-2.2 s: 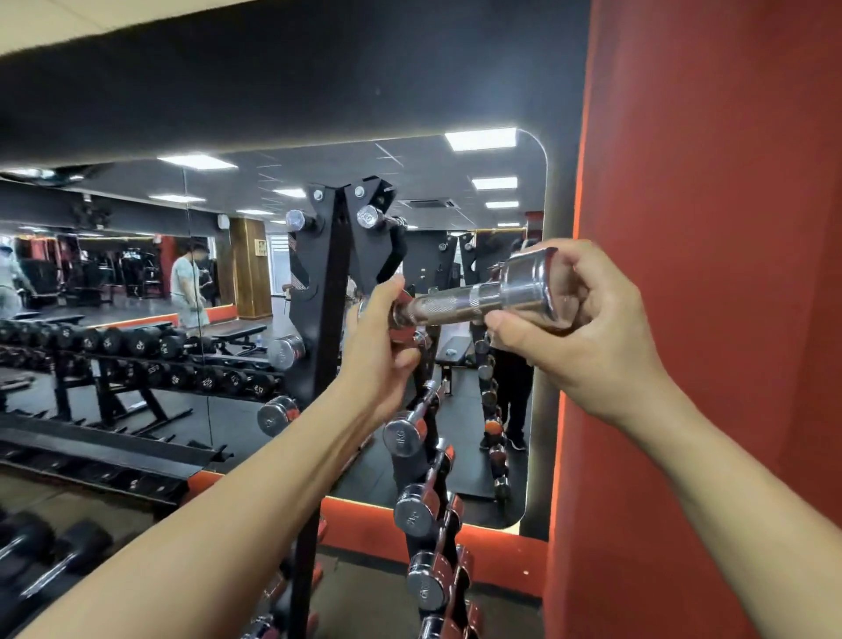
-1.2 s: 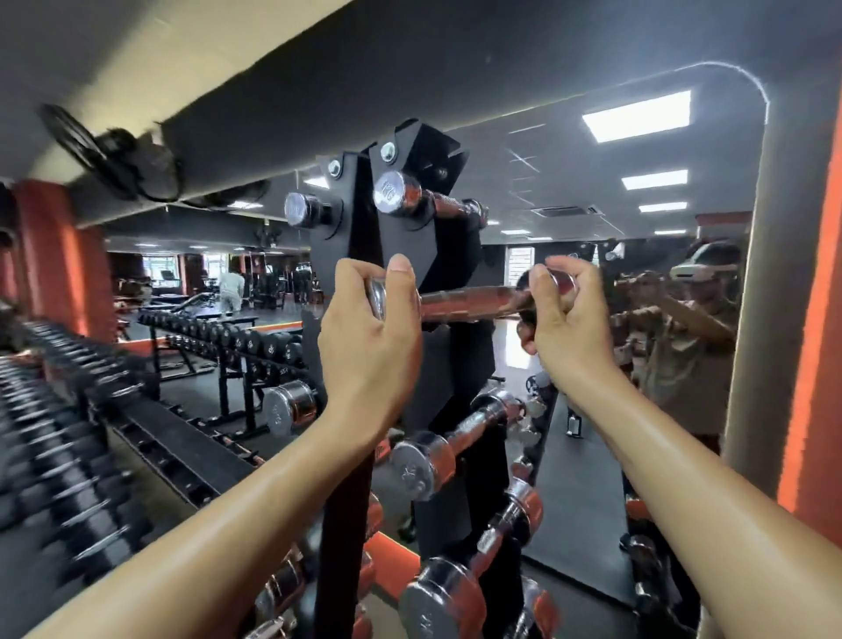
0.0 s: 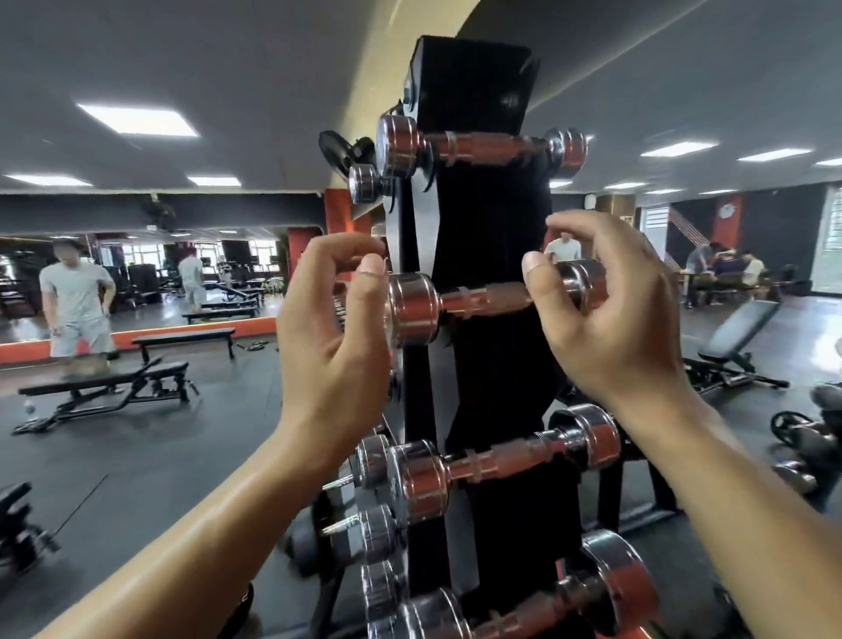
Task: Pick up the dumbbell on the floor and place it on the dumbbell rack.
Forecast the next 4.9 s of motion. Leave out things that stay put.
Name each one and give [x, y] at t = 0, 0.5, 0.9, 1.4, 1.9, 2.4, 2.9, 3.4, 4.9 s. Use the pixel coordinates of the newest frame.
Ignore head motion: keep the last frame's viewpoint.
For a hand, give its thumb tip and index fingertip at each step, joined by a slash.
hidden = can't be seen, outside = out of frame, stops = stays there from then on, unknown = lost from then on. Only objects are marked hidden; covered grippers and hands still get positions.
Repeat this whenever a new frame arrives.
left hand: [368, 260]/[385, 255] [66, 339]/[100, 299] outside unknown
right hand: [538, 252]/[550, 226] [144, 300]/[207, 240] outside outside unknown

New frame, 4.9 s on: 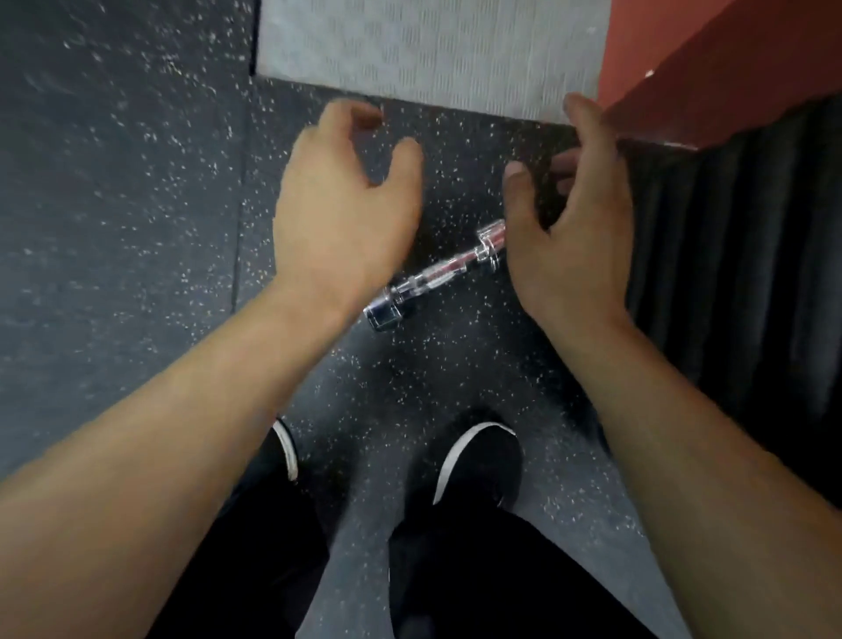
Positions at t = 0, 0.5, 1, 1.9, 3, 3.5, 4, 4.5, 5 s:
left hand: [407, 131]/[380, 110] [414, 271]/[377, 256] [403, 305]/[369, 276] unknown
right hand: [523, 166]/[576, 108] [464, 235]/[492, 206] [474, 240]/[503, 221] unknown

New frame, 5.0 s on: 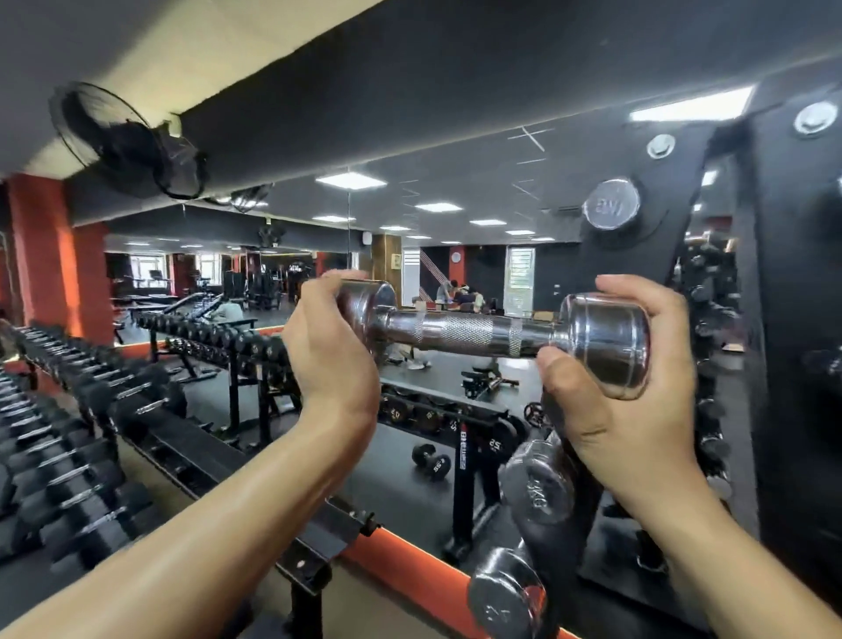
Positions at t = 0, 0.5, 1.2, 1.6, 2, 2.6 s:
chrome 3 kg dumbbell: [471, 333] [508, 316] [532, 352] [552, 321] [592, 336] [593, 339]
left hand: [320, 273]/[377, 263] [446, 271]/[484, 270] [505, 304]/[532, 304] [542, 278]/[551, 296] [592, 292]/[634, 323] [564, 287]/[643, 336]
right hand: [545, 353]/[591, 293] [547, 330]/[589, 294] [530, 365]/[574, 341] [532, 316]/[564, 294] [533, 332]/[583, 308] [540, 362]/[593, 304]

